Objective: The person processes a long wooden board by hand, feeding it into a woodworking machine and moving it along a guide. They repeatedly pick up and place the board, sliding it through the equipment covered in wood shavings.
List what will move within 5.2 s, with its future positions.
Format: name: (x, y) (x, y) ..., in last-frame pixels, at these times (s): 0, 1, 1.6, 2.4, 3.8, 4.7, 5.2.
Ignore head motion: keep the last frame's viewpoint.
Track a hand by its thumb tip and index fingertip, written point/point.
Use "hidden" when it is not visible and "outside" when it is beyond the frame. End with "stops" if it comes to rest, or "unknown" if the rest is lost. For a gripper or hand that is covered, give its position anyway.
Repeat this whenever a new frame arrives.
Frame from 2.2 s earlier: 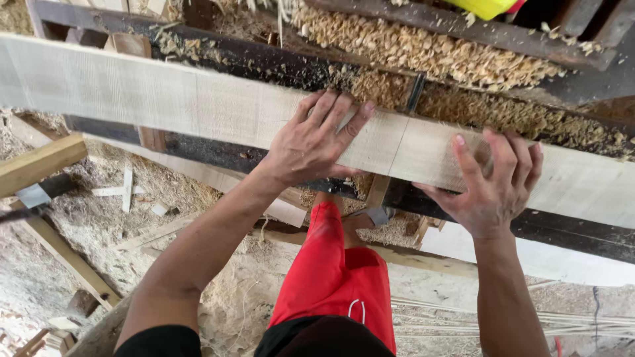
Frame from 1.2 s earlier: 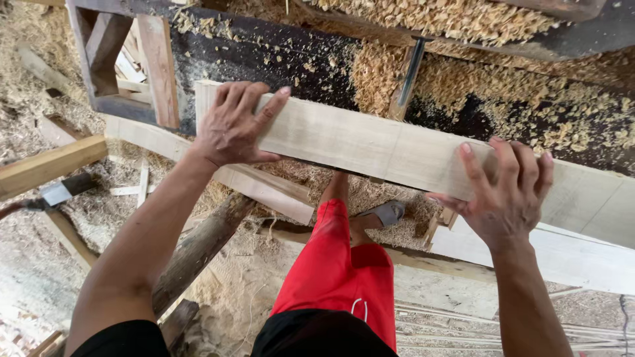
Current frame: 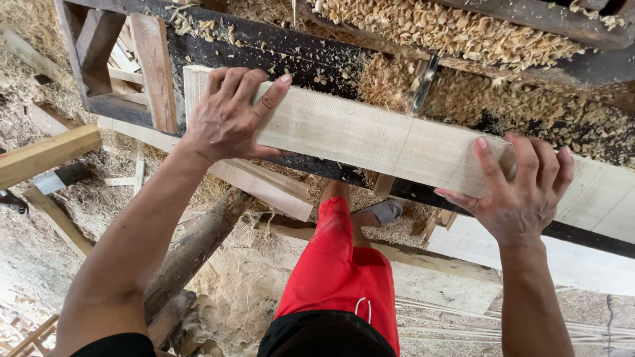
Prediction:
long pale wooden board: (446, 157) (466, 204) (542, 198) (555, 193) (622, 240) (563, 291) (322, 219)
left hand: (284, 159)/(284, 78) (273, 155)/(265, 128) (369, 133)/(372, 124) (386, 114)/(383, 105) (376, 183)/(373, 176) outside/(510, 333) (286, 210)/(298, 194)
right hand: (440, 190)/(480, 145) (471, 237)/(515, 188) (418, 195)/(452, 150) (423, 184)/(459, 138) (425, 236)/(469, 195) (389, 353)/(384, 342) (506, 336)/(523, 322)

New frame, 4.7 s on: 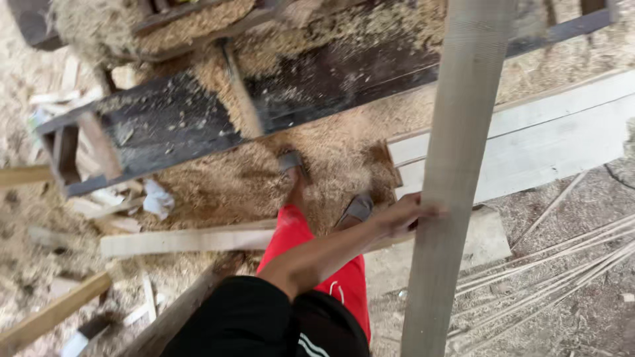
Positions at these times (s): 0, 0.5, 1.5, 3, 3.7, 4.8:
long pale wooden board: (459, 149) (260, 187) (150, 140) (151, 155) (225, 145) (224, 136)
left hand: (442, 209)/(445, 197) (231, 188)/(241, 181) (253, 144)/(238, 110) (266, 159)/(247, 120) (248, 164)/(225, 122) (247, 149)/(226, 112)
right hand: (417, 318)/(417, 319) (439, 198)/(451, 186) (276, 100)/(282, 94) (282, 109)/(285, 105) (301, 133)/(308, 96) (303, 126)/(313, 90)

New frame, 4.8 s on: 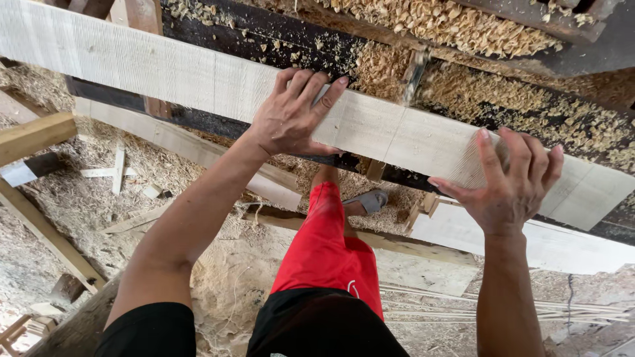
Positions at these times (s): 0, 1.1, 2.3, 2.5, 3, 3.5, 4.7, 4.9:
long pale wooden board: (313, 111) (333, 143) (414, 129) (417, 130) (415, 134) (422, 120) (564, 175) (558, 173)
left hand: (338, 158)/(338, 79) (293, 168)/(282, 82) (332, 159)/(330, 75) (333, 157)/(330, 75) (330, 150)/(332, 69) (338, 141)/(333, 61) (369, 92)/(361, 100) (371, 88)/(361, 98)
right hand: (431, 178)/(481, 137) (460, 208)/(508, 174) (410, 169)/(445, 123) (409, 168)/(447, 121) (410, 167)/(448, 118) (417, 159)/(457, 108) (409, 169)/(459, 121) (409, 166)/(460, 117)

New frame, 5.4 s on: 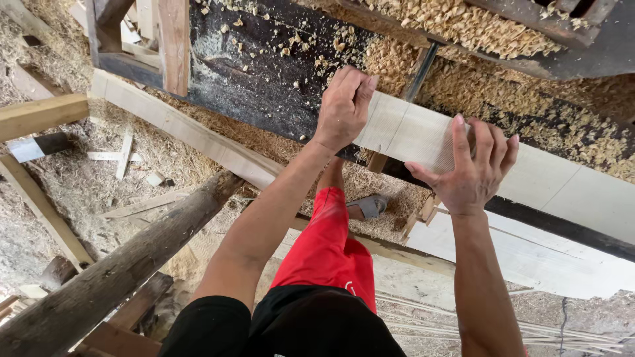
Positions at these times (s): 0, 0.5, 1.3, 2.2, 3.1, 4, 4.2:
long pale wooden board: (541, 181) (542, 182) (539, 217) (554, 206) (553, 201) outside outside
left hand: (375, 80)/(366, 89) (381, 76)/(372, 82) (355, 138)/(354, 134) (373, 104)/(371, 107) (381, 92)/(375, 102) (357, 246)/(355, 226) (356, 255)/(361, 238)
right hand: (405, 162)/(456, 121) (407, 160)/(460, 120) (408, 204)/(453, 162) (421, 182)/(473, 145) (424, 176)/(477, 142) (521, 215)/(575, 246) (539, 241)/(548, 253)

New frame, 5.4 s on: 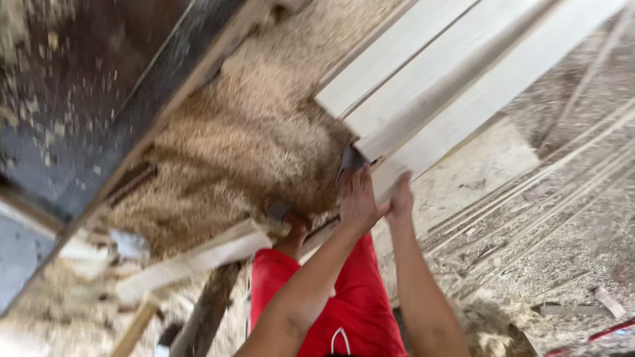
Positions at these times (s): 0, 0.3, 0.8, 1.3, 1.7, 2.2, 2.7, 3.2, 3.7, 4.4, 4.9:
long pale wooden board: (516, 74) (441, 98) (407, 116) (400, 71) (375, 78) (371, 8) stops
long pale wooden board: (193, 261) (193, 261) (193, 261) (193, 261) (193, 261) (193, 261) (203, 265) (175, 281) (257, 208) outside (72, 119)
left hand: (384, 203)/(360, 165) (297, 241)/(287, 230) (267, 261)/(261, 258) (274, 254)/(265, 248) (283, 254)/(273, 249) (274, 261)/(266, 258) (266, 273)/(260, 272) (257, 267)/(264, 262) (214, 238)/(221, 214) outside (65, 304)/(91, 277)
right hand: (405, 172)/(387, 164) (401, 151)/(386, 147) (331, 173)/(332, 175) (356, 122)/(387, 132) (347, 129)/(371, 139) (307, 157)/(319, 149) (257, 225)/(262, 221) (254, 239)/(263, 225) unknown

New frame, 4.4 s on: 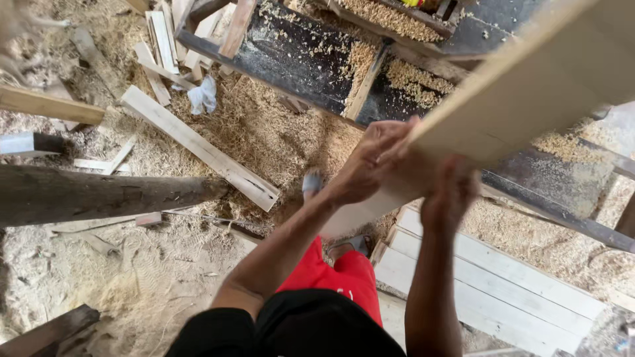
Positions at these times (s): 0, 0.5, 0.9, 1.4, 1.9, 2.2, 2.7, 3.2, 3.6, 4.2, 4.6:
long pale wooden board: (466, 129) (447, 135) (420, 61) (408, 23) outside outside (388, 25) (384, 90) (413, 105) (441, 23) outside
left hand: (391, 151)/(398, 130) (311, 136)/(309, 138) (333, 112)/(328, 109) (340, 87)/(342, 91) (343, 80)/(343, 82) (342, 82)/(343, 83) (341, 89)/(341, 88) (330, 111)/(333, 117) (330, 120)/(333, 126) (352, 83)/(349, 75) (359, 74)/(360, 66)
right hand: (452, 164)/(466, 148) (517, 199)/(506, 186) (457, 177)/(458, 190) (382, 114)/(397, 106) (382, 109)/(396, 105) (383, 107)/(398, 105) (389, 118)/(401, 113) (396, 138)/(406, 122) (417, 178)/(423, 170) (394, 97)/(410, 90) (397, 94)/(412, 95)

